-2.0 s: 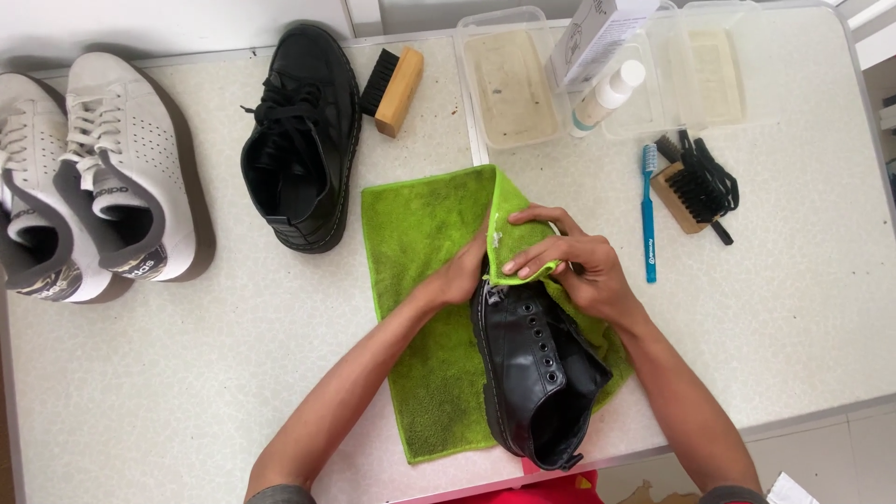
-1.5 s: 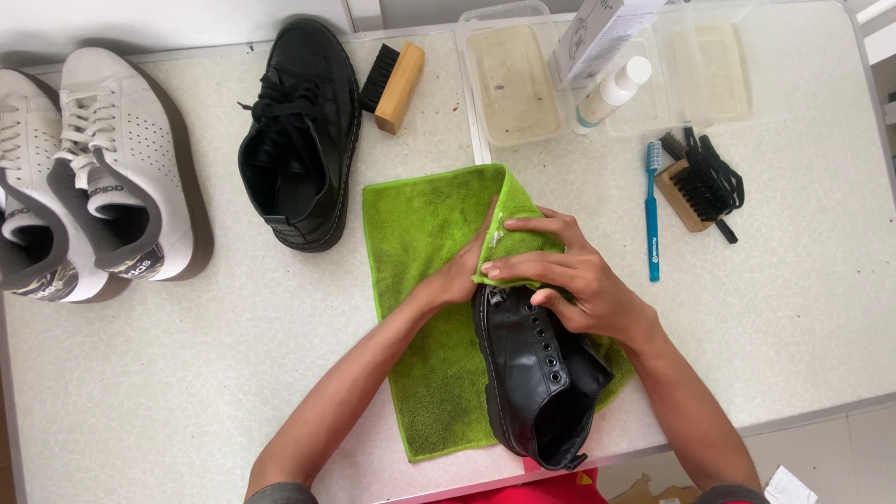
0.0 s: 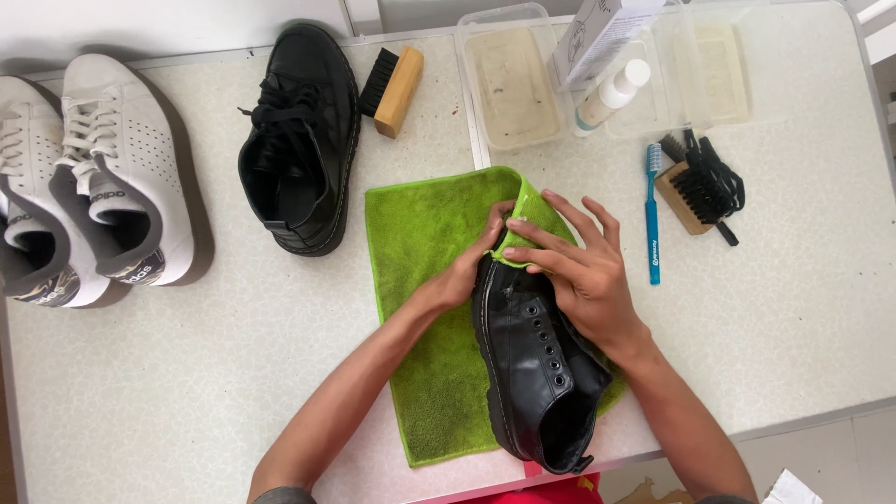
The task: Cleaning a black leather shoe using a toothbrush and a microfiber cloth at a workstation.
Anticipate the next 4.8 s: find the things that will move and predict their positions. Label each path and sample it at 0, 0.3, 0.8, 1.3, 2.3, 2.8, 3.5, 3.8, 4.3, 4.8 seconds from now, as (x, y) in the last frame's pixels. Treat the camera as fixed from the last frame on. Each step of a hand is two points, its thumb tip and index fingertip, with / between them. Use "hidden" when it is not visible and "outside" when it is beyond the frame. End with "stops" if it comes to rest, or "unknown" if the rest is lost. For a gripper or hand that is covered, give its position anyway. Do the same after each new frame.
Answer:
black leather shoe without laces: (532, 353) (532, 349) (541, 351) (508, 342) (517, 364) (513, 354) (517, 351) (510, 375) (517, 356) (510, 351)
green microfiber cloth: (456, 319) (461, 319) (503, 309) (505, 306) (481, 314) (479, 313) (472, 318) (465, 318) stops
left hand: (493, 223)/(520, 202) (477, 215)/(540, 201) (499, 245)/(531, 208) (493, 227)/(542, 211) (508, 224)/(535, 203) (502, 227)/(521, 215) (504, 224)/(522, 206) (507, 225)/(526, 229) (509, 212)/(512, 260) (497, 221)/(528, 228)
right hand: (524, 266)/(502, 251) (599, 210)/(561, 194) (584, 265)/(630, 169) (605, 240)/(625, 171) (516, 353)/(508, 293) (528, 280)/(513, 272) (563, 234)/(545, 225) (524, 359)/(510, 361) (540, 279)/(514, 283) (522, 275)/(505, 245)

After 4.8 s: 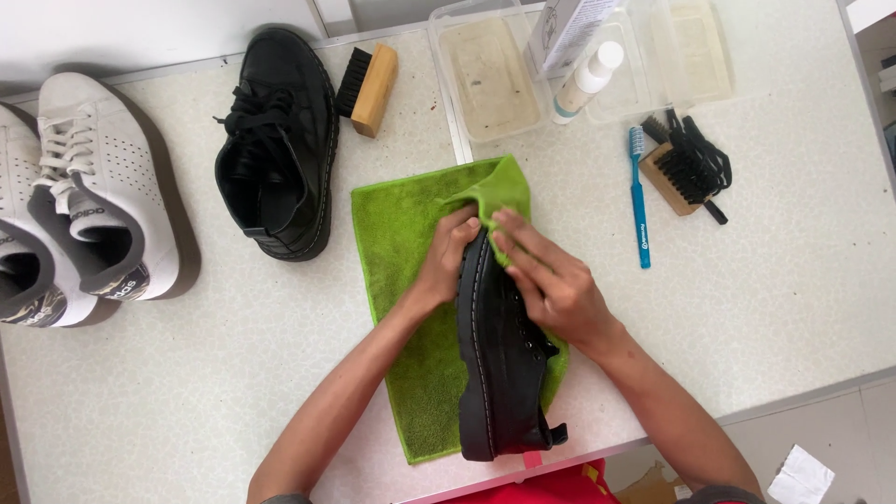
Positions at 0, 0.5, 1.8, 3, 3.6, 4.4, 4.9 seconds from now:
black leather shoe without laces: (501, 343) (500, 337) (488, 316) (500, 314) (495, 313) (487, 308) (478, 309)
green microfiber cloth: (451, 311) (452, 307) (506, 297) stops
blue toothbrush: (638, 197) (638, 197) (638, 197) (662, 161) (543, 125) (584, 234) (555, 223)
left hand: (480, 213)/(514, 218) (472, 214)/(503, 188) (463, 182)/(501, 187) (487, 250)/(488, 181) (496, 235)/(521, 190) (479, 238)/(515, 174) (453, 187)/(509, 196)
right hand: (505, 266)/(486, 237) (535, 238)/(511, 222) (617, 323)/(618, 229) (682, 193)/(672, 165) (547, 130)/(539, 118) (590, 250)/(579, 235) (554, 241)/(547, 225)

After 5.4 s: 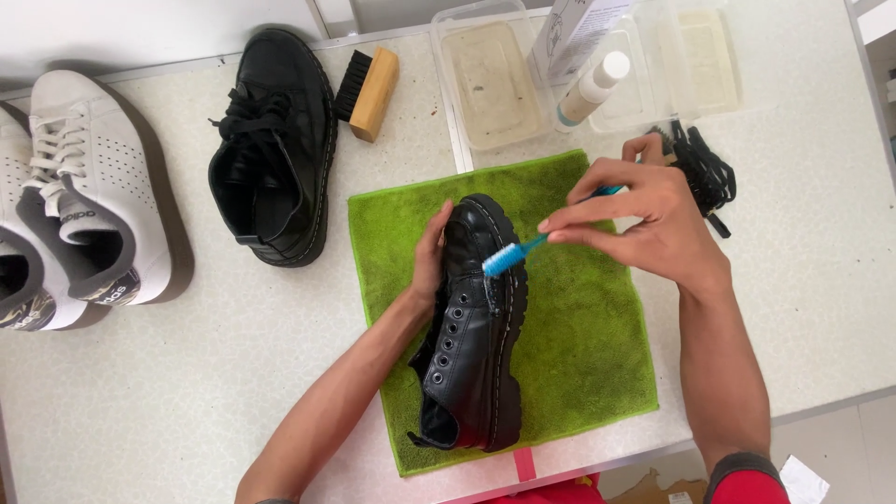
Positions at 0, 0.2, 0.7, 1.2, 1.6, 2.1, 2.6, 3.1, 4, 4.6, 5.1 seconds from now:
blue toothbrush: (552, 232) (549, 262) (549, 245) (545, 232) (545, 256) (546, 234) (543, 251) (542, 269) (545, 280) (544, 288) (546, 236)
right hand: (546, 241)/(544, 227) (551, 271)/(540, 259) (552, 261)/(540, 241) (542, 244)/(531, 227) (546, 272)/(530, 253) (541, 246)/(535, 240) (541, 263)/(533, 253) (542, 282)/(531, 273) (542, 298)/(532, 293) (544, 308)/(533, 298) (531, 246)/(532, 244)

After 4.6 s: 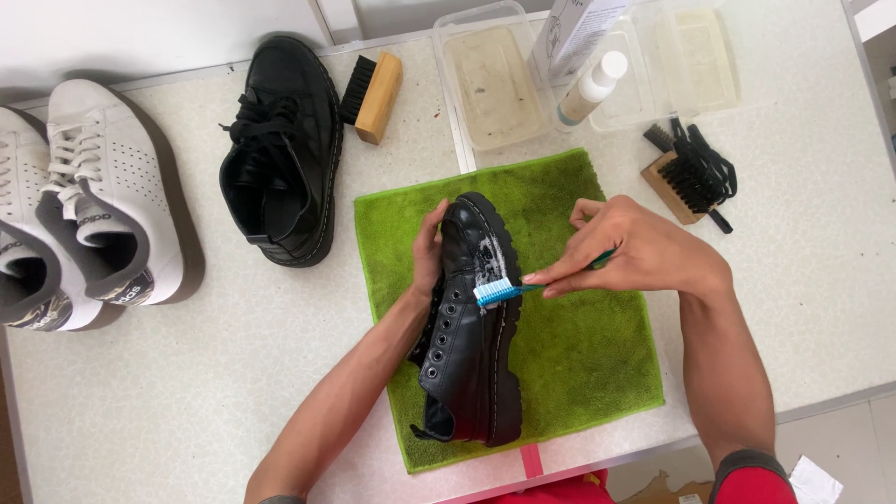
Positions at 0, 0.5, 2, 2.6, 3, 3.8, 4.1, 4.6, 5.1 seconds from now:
blue toothbrush: (546, 283) (547, 233) (530, 276) (535, 282) (535, 281) (540, 257) (537, 243) (535, 242) (544, 248)
right hand: (546, 303)/(535, 293) (532, 242)/(533, 240) (518, 289)/(551, 287) (518, 292)/(560, 294) (521, 291)/(555, 298) (529, 264)/(548, 264) (529, 244)/(548, 243) (526, 243)/(543, 242) (529, 250)/(553, 252)

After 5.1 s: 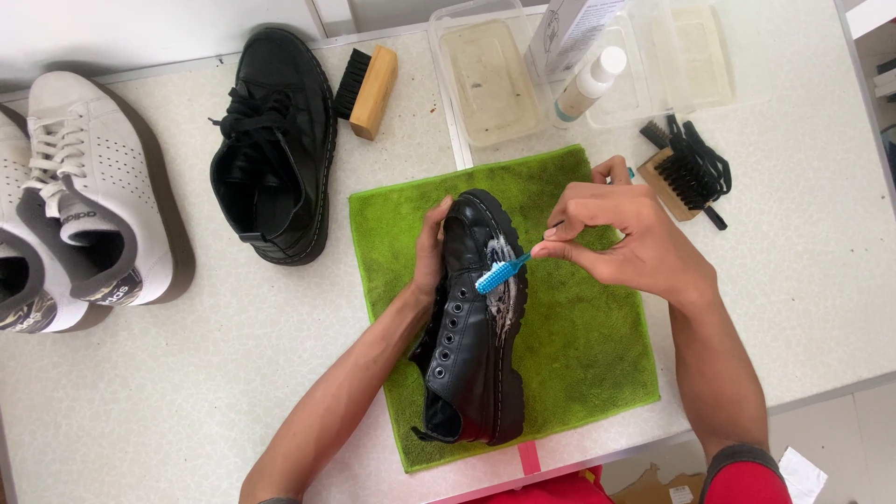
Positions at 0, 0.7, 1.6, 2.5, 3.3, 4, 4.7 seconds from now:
blue toothbrush: (546, 245) (571, 226) (548, 253) (543, 252) (553, 262) (538, 274) (548, 269)
right hand: (531, 247)/(555, 249) (543, 235)/(578, 241) (544, 259)/(560, 265) (546, 249)/(545, 257) (547, 282)/(540, 271) (524, 294)/(527, 282) (531, 294)/(554, 270)

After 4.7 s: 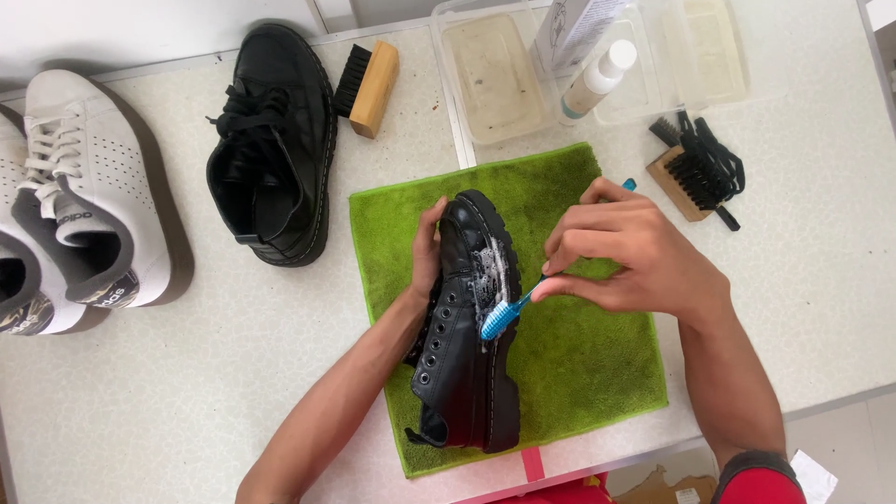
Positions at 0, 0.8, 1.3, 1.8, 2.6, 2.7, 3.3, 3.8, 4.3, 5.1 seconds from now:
black leather shoe without laces: (468, 321) (469, 321) (477, 322) (476, 321) (477, 323) (475, 322) (467, 305) (466, 309) (446, 314) (460, 308)
green microfiber cloth: (508, 307) (508, 307) (508, 307) (508, 307) (508, 307) (508, 307) (513, 311) (497, 300) (480, 310) (507, 320)
blue toothbrush: (552, 276) (542, 285) (584, 168) (653, 155) (641, 156) stops
left hand: (442, 202)/(482, 219) (444, 201)/(482, 218) (448, 205)/(483, 217) (449, 202)/(483, 214) (448, 204)/(483, 216) (449, 204)/(483, 214) (434, 183)/(471, 196) (439, 188)/(488, 191) (425, 186)/(466, 179) (423, 189)/(450, 188)
right hand: (533, 302)/(557, 277) (519, 306)/(557, 296) (603, 180)/(594, 158) (682, 171)/(656, 146) (618, 181)/(626, 168) (598, 200)/(620, 178) (608, 255)/(625, 223) (521, 252)/(507, 184) (476, 273)/(460, 219) (563, 341)/(533, 308)

